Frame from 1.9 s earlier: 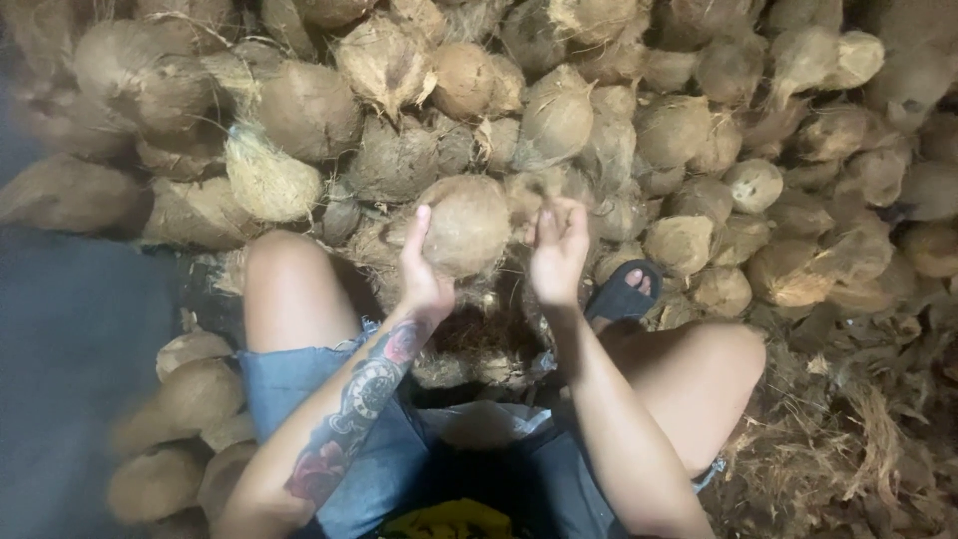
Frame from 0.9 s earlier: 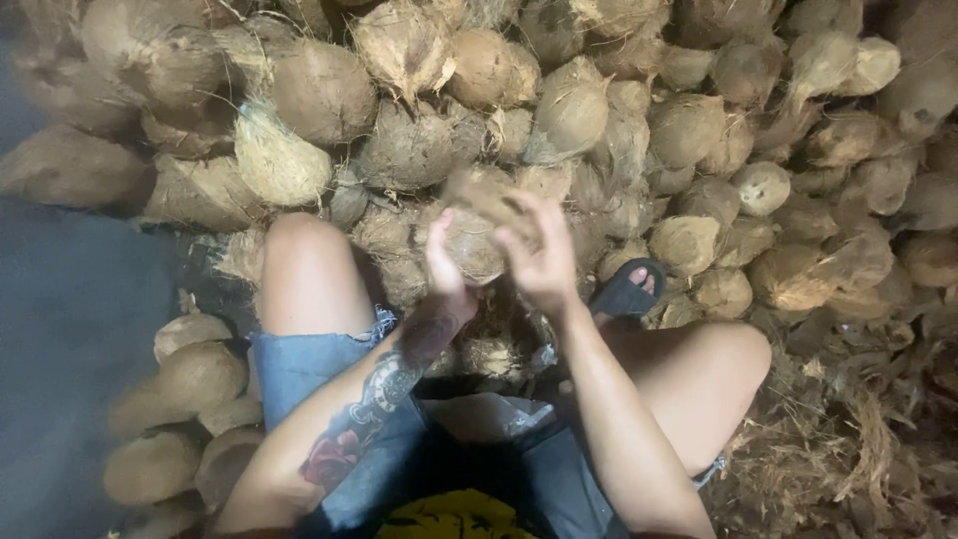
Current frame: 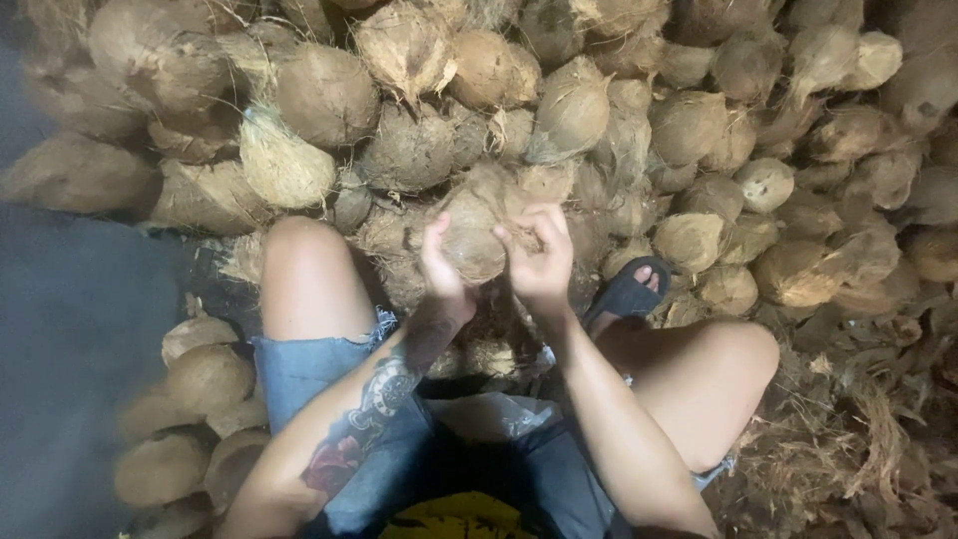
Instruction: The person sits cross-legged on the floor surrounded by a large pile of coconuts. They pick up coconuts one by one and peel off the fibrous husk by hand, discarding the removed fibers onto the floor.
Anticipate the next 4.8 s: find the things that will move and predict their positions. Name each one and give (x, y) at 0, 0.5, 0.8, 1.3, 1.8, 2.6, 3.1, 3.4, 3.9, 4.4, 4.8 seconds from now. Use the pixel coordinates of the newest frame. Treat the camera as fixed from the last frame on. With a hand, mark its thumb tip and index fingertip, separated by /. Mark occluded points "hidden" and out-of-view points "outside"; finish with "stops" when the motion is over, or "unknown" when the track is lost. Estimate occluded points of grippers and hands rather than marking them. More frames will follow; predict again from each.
brown hairy coconut: (473, 237) (472, 230) (480, 238) (483, 229) (479, 228) (508, 249) (487, 248) (468, 245) (469, 241) (516, 223) (505, 236)
small clump of loose coconut fibers: (503, 202) (523, 203) (508, 207) (551, 207) (541, 249) (589, 214) (552, 239) (572, 213) (553, 228) (557, 263) (596, 229)
left hand: (436, 221)/(446, 218) (424, 216)/(443, 210) (436, 219)/(455, 213) (424, 223)/(452, 210) (432, 223)/(448, 208) (459, 236)/(478, 229) (442, 236)/(455, 230) (421, 238)/(437, 228) (423, 230)/(442, 215) (475, 228)/(460, 182) (505, 268)/(482, 213)
right hand: (493, 228)/(513, 220) (531, 222)/(536, 200) (521, 225)/(521, 229) (547, 216)/(546, 200) (534, 238)/(523, 221) (581, 236)/(589, 231) (539, 239)/(543, 243) (564, 234)/(566, 221) (541, 239)/(545, 228) (579, 209)/(552, 185) (610, 207)/(593, 213)

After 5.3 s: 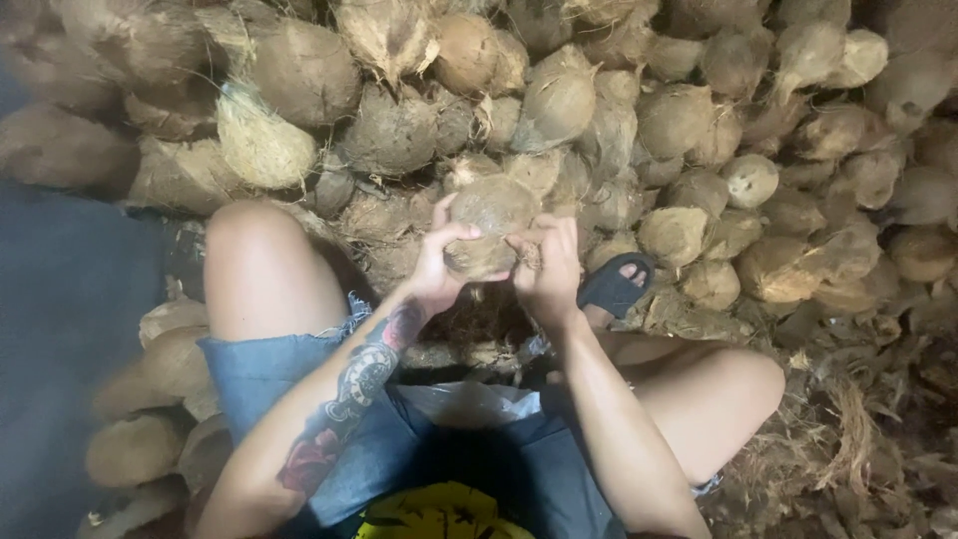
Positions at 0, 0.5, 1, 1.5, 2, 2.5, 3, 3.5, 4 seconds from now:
brown hairy coconut: (493, 228) (519, 236) (528, 247) (524, 243) (568, 255) (543, 245) (551, 206) (484, 208) (465, 217)
small clump of loose coconut fibers: (530, 249) (618, 199) (645, 200) (876, 294) (880, 428) hidden hidden hidden hidden
left hand: (476, 226)/(460, 188) (501, 239)/(493, 199) (498, 262)/(499, 225) (484, 246)/(510, 223) (549, 252)/(562, 224) (520, 249)/(530, 198) (527, 206)/(515, 147) (486, 182)/(474, 145) (471, 174)/(461, 169)
right hand: (513, 236)/(517, 237) (624, 187)/(626, 194) (644, 183)/(643, 180) (868, 283)/(896, 294) (847, 408)/(907, 418) (875, 420)/(932, 436) (596, 197)/(610, 157) (572, 172)/(514, 138) (597, 176)/(513, 172)

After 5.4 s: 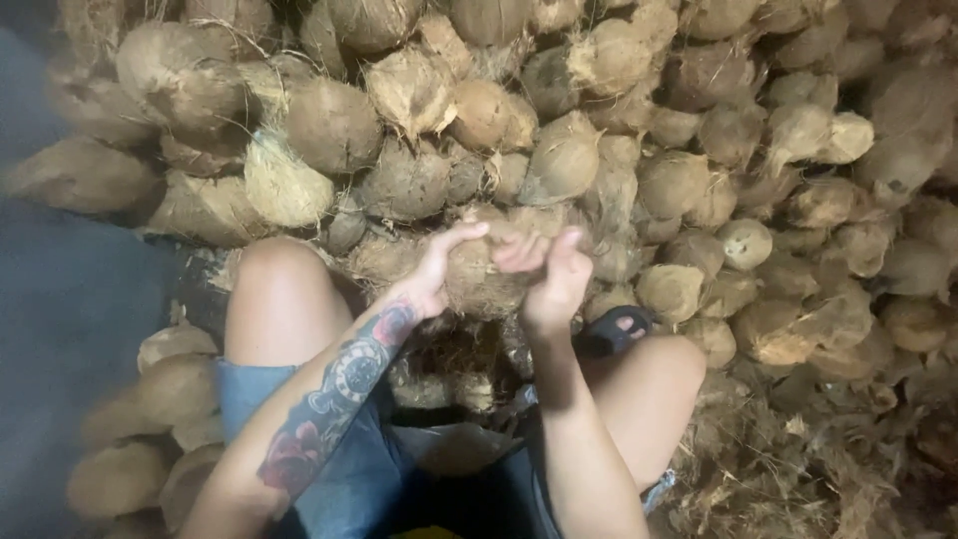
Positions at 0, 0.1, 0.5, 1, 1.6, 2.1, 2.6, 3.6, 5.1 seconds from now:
brown hairy coconut: (486, 269) (489, 268) (491, 272) (501, 315) (486, 292) (490, 295) (495, 306) (495, 305) (506, 293)
thick tuft of coconut husk: hidden hidden (527, 268) (544, 296) (534, 239) (540, 234) (610, 237) (541, 261) (590, 254)
left hand: (478, 221)/(494, 234) (488, 225)/(502, 238) (475, 225)/(497, 238) (518, 270)/(534, 268) (483, 222)/(508, 247) (489, 244)/(508, 254) (488, 263)/(498, 273) (503, 258)/(503, 270) (498, 270)/(504, 237)
right hand: (582, 229)/(521, 266) (632, 243)/(552, 276) (669, 257)/(593, 292) (673, 259)/(609, 295) (503, 263)/(509, 275) (521, 248)/(510, 257) (605, 227)/(576, 254) (556, 268)/(540, 264) (613, 246)/(594, 262)

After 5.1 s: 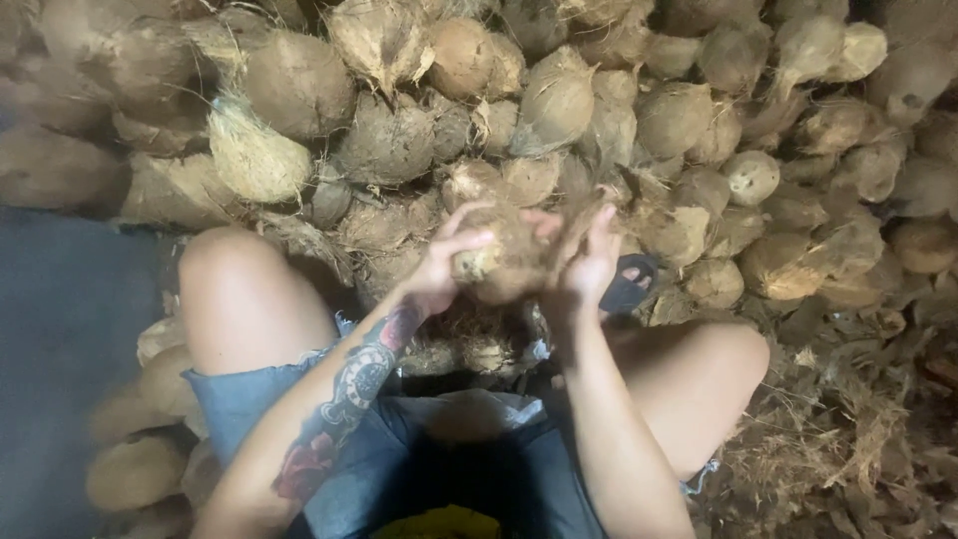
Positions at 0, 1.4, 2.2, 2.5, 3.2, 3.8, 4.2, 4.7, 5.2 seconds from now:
brown hairy coconut: (501, 256) (483, 248) (477, 249) (479, 250) (466, 260) (471, 269) (471, 264) (481, 264) (492, 275)
thick tuft of coconut husk: (587, 207) (532, 196) (501, 207) (539, 189) (514, 207) (507, 203) (496, 215) (540, 197) (573, 228)
left hand: (490, 233)/(494, 197) (470, 209)/(489, 229) (459, 206)/(479, 224) (471, 206)/(479, 222) (462, 217)/(472, 215) (470, 213)/(454, 206) (480, 241)/(481, 208) (481, 229)/(482, 209) (488, 257)/(496, 210)
right hand: (611, 195)/(592, 214) (491, 271)/(499, 229) (477, 281)/(492, 245) (548, 225)/(545, 233) (522, 240)/(520, 249) (482, 278)/(501, 240) (505, 252)/(505, 257) (531, 245)/(532, 235) (541, 239)/(537, 249)

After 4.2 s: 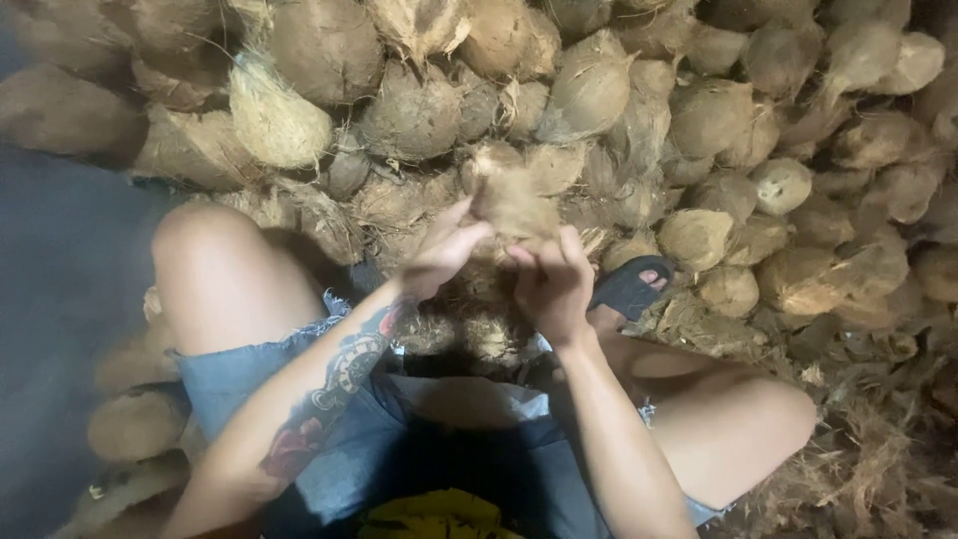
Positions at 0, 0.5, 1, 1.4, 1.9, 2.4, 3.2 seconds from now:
brown hairy coconut: (488, 252) (499, 253) (509, 267) (509, 269) (515, 263) (516, 256) (512, 272)
thick tuft of coconut husk: (518, 204) (567, 190) (597, 225) (581, 203) (592, 203) (543, 212) (594, 200)
left hand: (500, 229)/(503, 194) (503, 218)/(505, 196) (508, 248)/(520, 199) (526, 285)/(518, 212) (523, 306)/(524, 211) (524, 309)/(520, 217) (516, 314)/(517, 216)
right hand: (523, 242)/(523, 247) (551, 239)/(553, 228) (563, 233)/(557, 243) (563, 247)/(557, 234) (584, 223)/(587, 228) (542, 247)/(544, 253) (578, 232)/(580, 239)

